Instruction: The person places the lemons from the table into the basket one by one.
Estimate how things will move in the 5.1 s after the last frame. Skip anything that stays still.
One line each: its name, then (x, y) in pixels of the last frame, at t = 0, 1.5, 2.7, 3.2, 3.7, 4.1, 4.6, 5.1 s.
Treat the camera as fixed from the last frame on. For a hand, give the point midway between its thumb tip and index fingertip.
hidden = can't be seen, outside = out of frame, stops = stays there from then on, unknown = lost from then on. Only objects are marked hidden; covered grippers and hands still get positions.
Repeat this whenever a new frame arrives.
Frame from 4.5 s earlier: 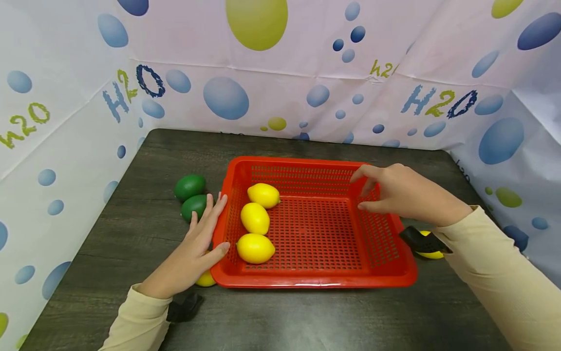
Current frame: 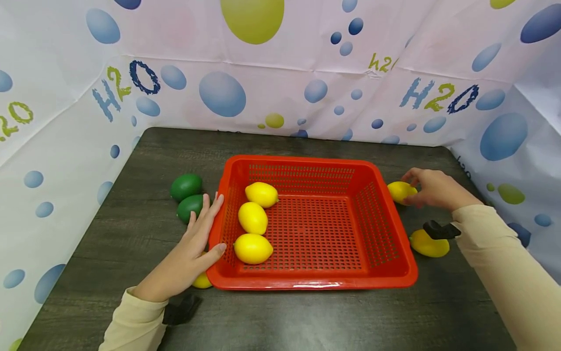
yellow lemon: (401, 193) (400, 199) (416, 183) (412, 176) (405, 174) (396, 173) (376, 173) (361, 177)
right hand: (402, 192) (397, 199) (413, 181) (409, 174) (401, 173) (393, 171) (372, 172) (357, 175)

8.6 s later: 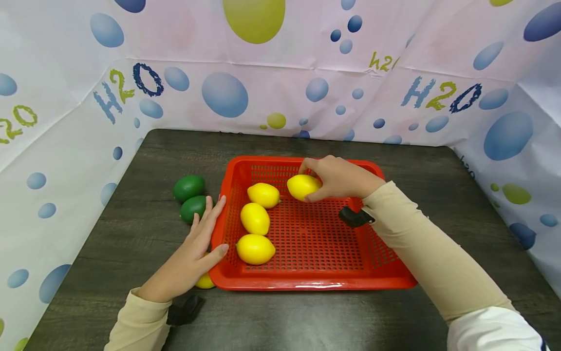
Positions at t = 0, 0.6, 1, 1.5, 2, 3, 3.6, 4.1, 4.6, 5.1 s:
yellow lemon: (304, 188) (298, 193) (293, 196) (290, 198) (285, 203) (280, 210) (278, 212) stops
right hand: (301, 189) (295, 195) (291, 198) (288, 199) (283, 204) (279, 210) stops

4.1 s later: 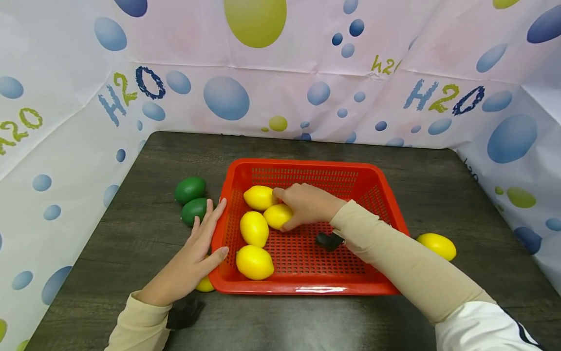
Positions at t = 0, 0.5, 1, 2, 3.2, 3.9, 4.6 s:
right hand: (277, 219) (275, 218) (278, 216) (296, 200) (327, 207) (350, 208) (365, 210)

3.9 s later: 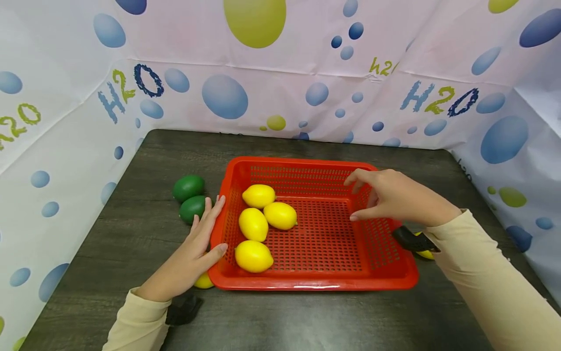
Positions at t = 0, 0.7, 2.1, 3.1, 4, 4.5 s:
right hand: (348, 206) (363, 209) (399, 205) (426, 234) (433, 242) (428, 246)

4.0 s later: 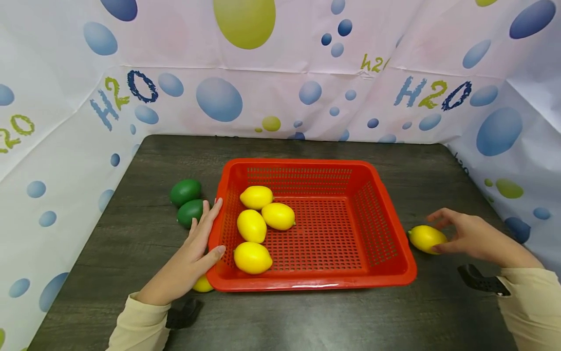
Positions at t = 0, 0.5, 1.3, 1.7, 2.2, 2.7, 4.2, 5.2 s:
yellow lemon: (428, 239) (426, 239) (424, 234) (432, 222) (432, 215) (425, 207) (385, 197) (359, 200)
right hand: (431, 236) (427, 240) (424, 235) (430, 223) (432, 216) (427, 207) (386, 199) (361, 201)

